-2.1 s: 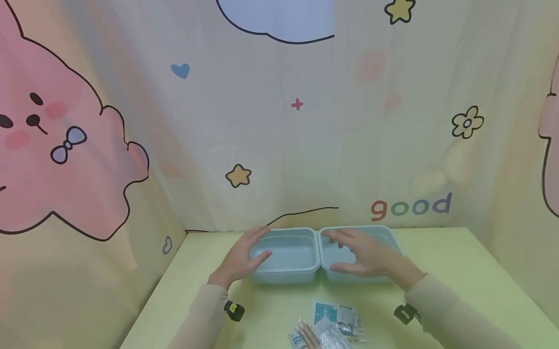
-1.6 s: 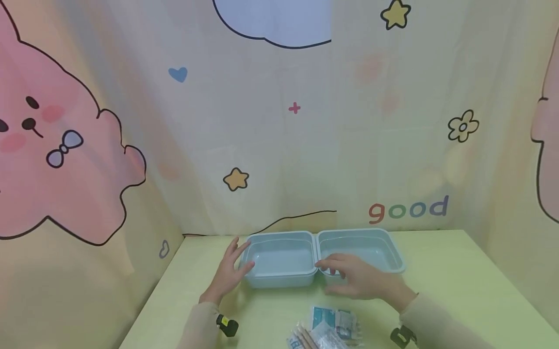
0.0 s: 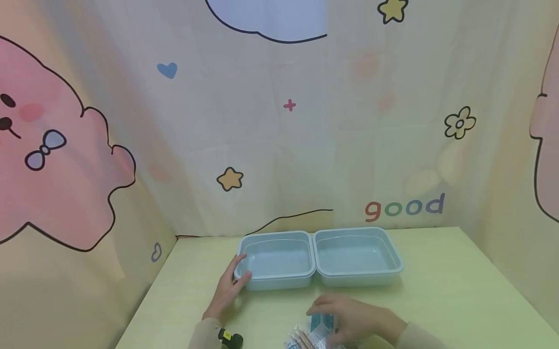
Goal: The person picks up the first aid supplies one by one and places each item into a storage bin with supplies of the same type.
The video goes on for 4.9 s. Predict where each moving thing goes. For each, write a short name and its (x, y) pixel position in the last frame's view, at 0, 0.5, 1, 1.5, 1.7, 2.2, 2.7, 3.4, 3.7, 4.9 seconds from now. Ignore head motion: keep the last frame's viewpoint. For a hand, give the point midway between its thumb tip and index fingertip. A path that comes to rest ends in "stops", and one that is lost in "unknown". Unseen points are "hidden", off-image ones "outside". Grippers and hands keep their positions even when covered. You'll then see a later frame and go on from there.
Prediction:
white flat sachet: (321, 338) (324, 338) (323, 338) (324, 340) (326, 340) (328, 336) (329, 332) (325, 316) (320, 303) (303, 266)
right hand: (317, 319) (318, 328) (319, 329) (323, 329) (323, 328) (323, 320) (324, 310) (322, 295) (318, 284) (307, 252)

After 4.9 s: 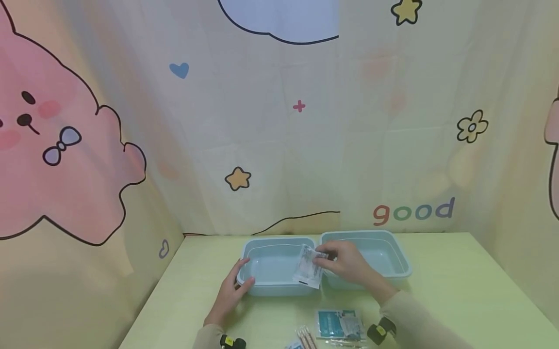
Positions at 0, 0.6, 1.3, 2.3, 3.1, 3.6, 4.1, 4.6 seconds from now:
white flat sachet: (310, 267) (304, 261) (299, 256) (292, 255) stops
right hand: (314, 253) (309, 249) (307, 246) (300, 245) stops

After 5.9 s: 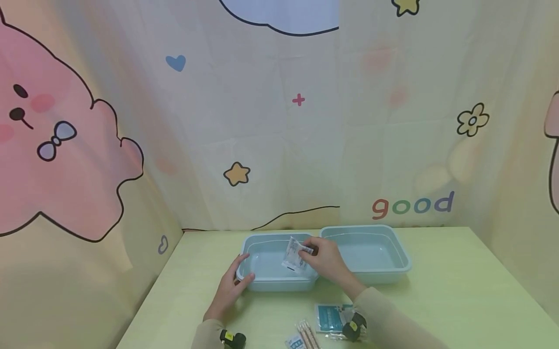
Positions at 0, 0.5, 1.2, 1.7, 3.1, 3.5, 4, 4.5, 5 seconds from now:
white flat sachet: (296, 255) (295, 259) (283, 266) stops
right hand: (301, 247) (301, 249) (303, 245) (305, 243) (323, 243) (325, 243) (330, 249) (333, 254) (337, 260)

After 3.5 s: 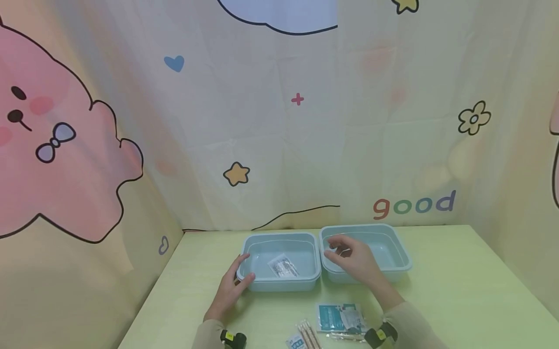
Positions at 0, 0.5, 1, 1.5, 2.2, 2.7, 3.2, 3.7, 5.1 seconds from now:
right hand: (325, 243) (330, 250) (333, 254) (337, 260) (338, 265) (337, 269) (338, 273) (338, 277) (336, 286)

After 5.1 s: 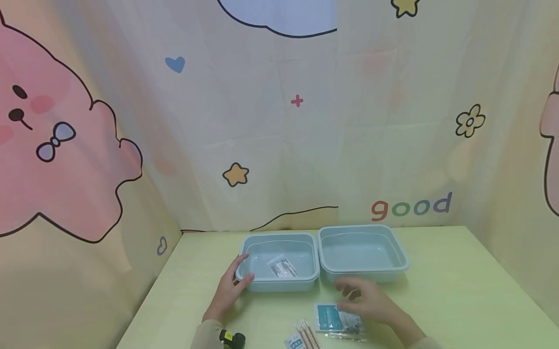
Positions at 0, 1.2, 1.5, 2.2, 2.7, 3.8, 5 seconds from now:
small clear-wrapped white packet: (348, 318) (348, 316) (348, 314) (346, 314) (348, 312) (349, 312) (346, 307)
right hand: (334, 287) (336, 304) (337, 308) (338, 311) (340, 308) (339, 308) (336, 301)

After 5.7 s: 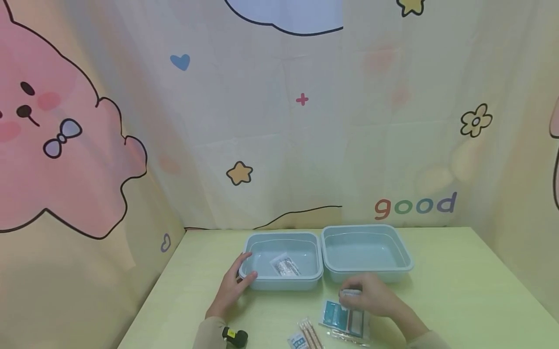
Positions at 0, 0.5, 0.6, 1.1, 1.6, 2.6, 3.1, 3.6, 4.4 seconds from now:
small clear-wrapped white packet: (350, 295) (346, 288) (345, 286) (343, 277) (340, 267) (331, 260) (323, 256) (318, 254) (313, 252)
right hand: (339, 291) (334, 285) (333, 283) (332, 272) (328, 263) (320, 255) (312, 253) (308, 251) (303, 249)

